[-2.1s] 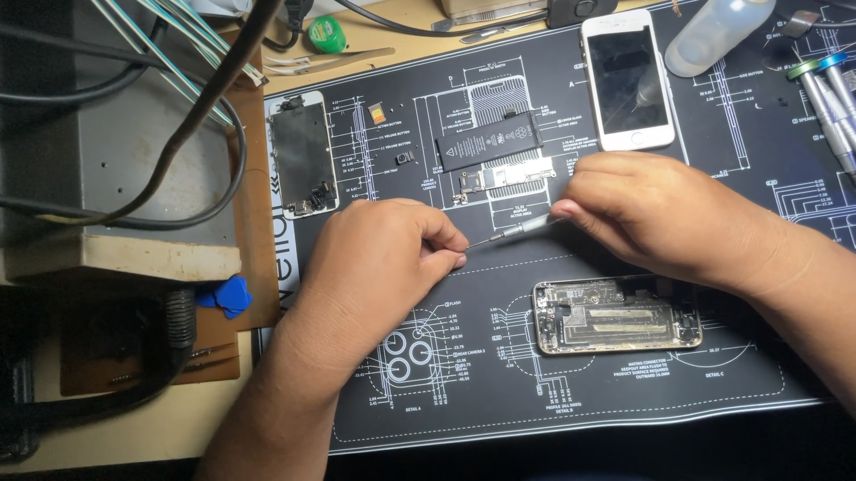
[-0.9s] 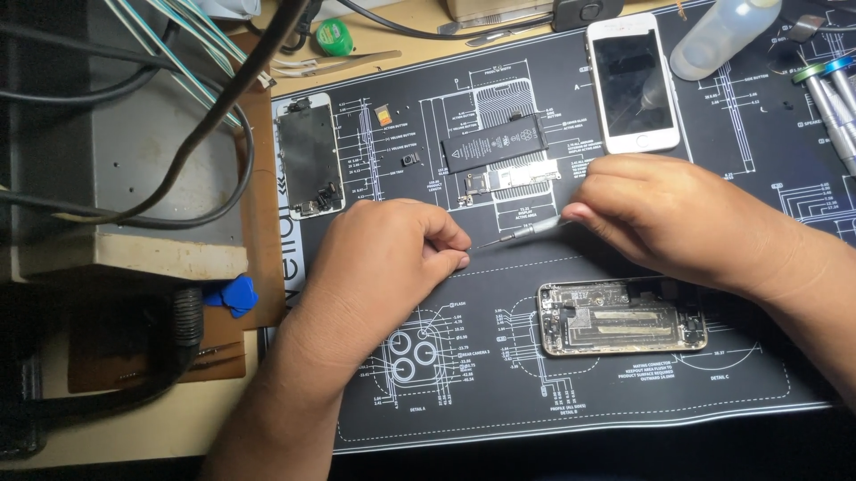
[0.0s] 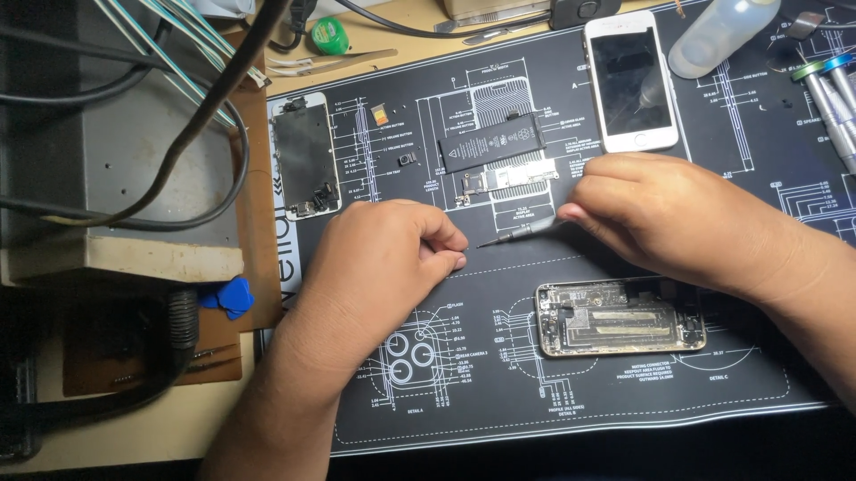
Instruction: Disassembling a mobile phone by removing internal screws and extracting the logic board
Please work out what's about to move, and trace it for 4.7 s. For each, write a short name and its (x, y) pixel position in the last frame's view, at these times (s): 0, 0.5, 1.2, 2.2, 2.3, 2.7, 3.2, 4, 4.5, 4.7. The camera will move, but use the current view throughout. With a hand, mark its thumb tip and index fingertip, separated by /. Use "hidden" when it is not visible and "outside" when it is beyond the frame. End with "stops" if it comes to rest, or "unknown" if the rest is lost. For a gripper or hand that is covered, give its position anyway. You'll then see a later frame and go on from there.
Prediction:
silver precision screwdriver with red cap: (551, 223) (552, 224) (623, 179) (724, 139) (727, 134) (718, 162) (657, 241) (617, 272) (604, 278) (601, 276)
left hand: (457, 261)/(461, 256) (456, 261)/(460, 254) (471, 263)/(468, 271) (545, 296)/(540, 299) (545, 295)/(540, 297) (550, 298)/(538, 299) (499, 338)/(522, 323) (542, 311)/(524, 346) (517, 326)/(523, 344) (514, 331)/(521, 349)
right hand: (567, 216)/(601, 217) (566, 219)/(600, 218) (636, 161)/(645, 198) (758, 150)/(741, 115) (771, 131)/(746, 108) (704, 179)/(690, 109) (630, 267)/(728, 183) (594, 299)/(637, 243) (589, 298)/(621, 251) (590, 296)/(615, 250)

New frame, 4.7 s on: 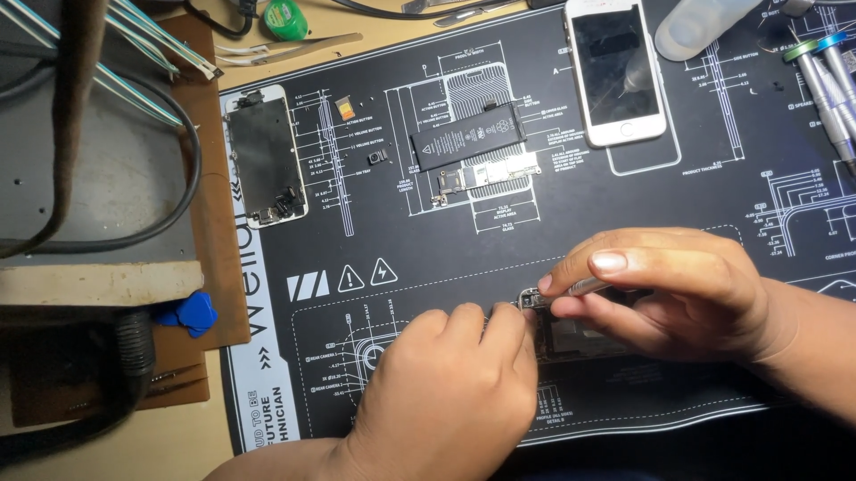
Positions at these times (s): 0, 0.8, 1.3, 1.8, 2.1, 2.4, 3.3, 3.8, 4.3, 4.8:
silver precision screwdriver with red cap: (584, 285) (579, 337) (581, 330) (586, 333) (584, 337) (581, 337) (617, 204) (593, 165) stops
left hand: (494, 342)/(503, 360) (535, 338)/(520, 361) (489, 353)/(504, 356) (481, 333)/(501, 337) (486, 330)/(502, 341) (489, 340)/(493, 360) (493, 332)/(505, 345) stops
right hand: (573, 304)/(599, 259) (580, 375)/(555, 317) (590, 356)/(546, 305) (593, 364)/(553, 310) (595, 367)/(562, 318) (589, 375)/(562, 320) (603, 218)/(655, 118) (578, 164)/(611, 77) stops

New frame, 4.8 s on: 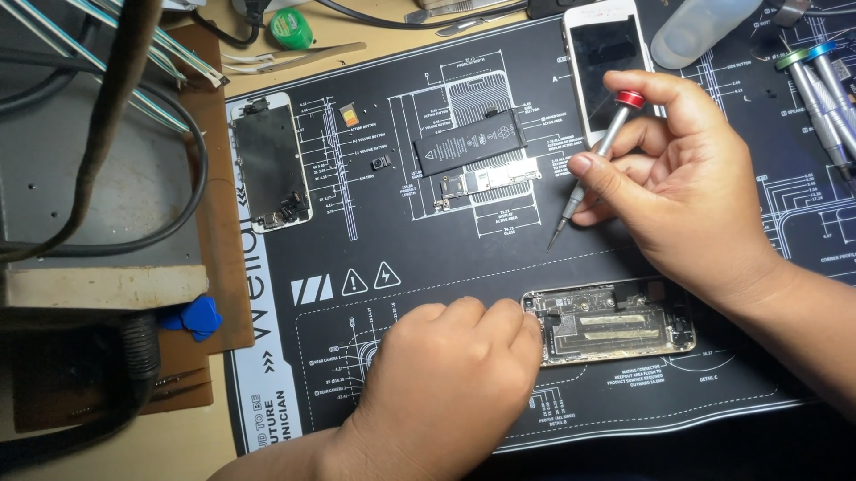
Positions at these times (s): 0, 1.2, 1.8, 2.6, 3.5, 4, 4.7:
silver precision screwdriver with red cap: (594, 164) (588, 301) (582, 325) (568, 329) (576, 337) (579, 337) (561, 332)
left hand: (494, 339)/(507, 351) (504, 329)/(510, 349) (500, 340)/(515, 348) (499, 359)/(514, 355) (508, 354)/(529, 321) (498, 361)/(512, 351) (497, 363)/(509, 357)
right hand: (577, 165)/(609, 82) (574, 324)/(614, 291) (598, 346)/(593, 337) (582, 351)/(562, 340) (566, 351)/(578, 365) (594, 356)/(587, 360) (588, 367)/(569, 347)

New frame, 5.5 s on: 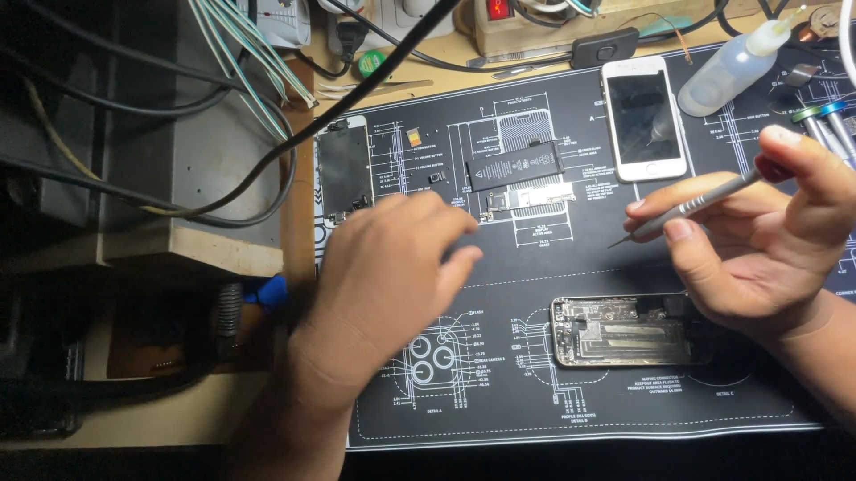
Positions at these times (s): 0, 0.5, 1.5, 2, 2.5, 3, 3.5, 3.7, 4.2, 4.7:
silver precision screwdriver with red cap: (695, 204) (703, 182) (721, 192) (668, 188) (637, 199) (638, 237) stops
phone logic board: (528, 196) (528, 196) (528, 196) (528, 196) (528, 196) (528, 196) (528, 197) (524, 198) (532, 210) (603, 238)
small phone camera module: (436, 176) (436, 176) (440, 176) (498, 260) (444, 234) stops
left hand: (475, 255)/(468, 234) (420, 193)/(419, 163) (432, 182)/(432, 179) (487, 264)/(489, 264) (438, 236)/(434, 238) (431, 248)/(426, 235) (430, 249)/(425, 238) (428, 246)/(425, 230) (427, 249)/(427, 207) (465, 242)/(468, 219)
right hand: (672, 225)/(773, 143) (683, 194)/(772, 108) (691, 210)/(711, 146) (656, 197)/(666, 158) (657, 218)/(627, 187) (652, 254)/(618, 227) (566, 206)/(570, 180) (561, 206)/(567, 185) (572, 220)/(561, 195) (658, 244)/(634, 231)

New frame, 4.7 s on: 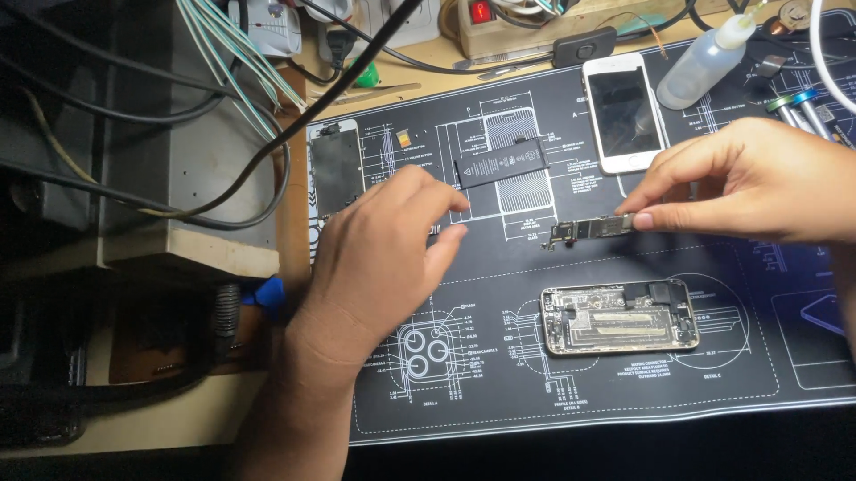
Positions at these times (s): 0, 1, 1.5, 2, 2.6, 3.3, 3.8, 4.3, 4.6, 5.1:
phone logic board: (591, 228) (605, 261) (598, 277) (599, 285) (599, 290) (604, 293) (602, 293) (597, 298) (588, 296) (600, 267)
left hand: (456, 235)/(458, 213) (550, 315)/(557, 309) (548, 332)/(532, 336) (546, 333)/(556, 320) (527, 322)/(545, 278) (532, 319)/(548, 287) (561, 323)/(558, 311) (562, 324)/(561, 323) (562, 324)/(572, 317) (544, 307)/(580, 280)
right hand: (643, 232)/(621, 221) (656, 264)/(639, 266) (640, 277)/(632, 281) (644, 285)/(628, 287) (647, 287)/(627, 285) (651, 305)/(614, 281) (643, 306)/(616, 288) (614, 324)/(613, 298) (603, 316)/(600, 288) (615, 282)/(609, 255)

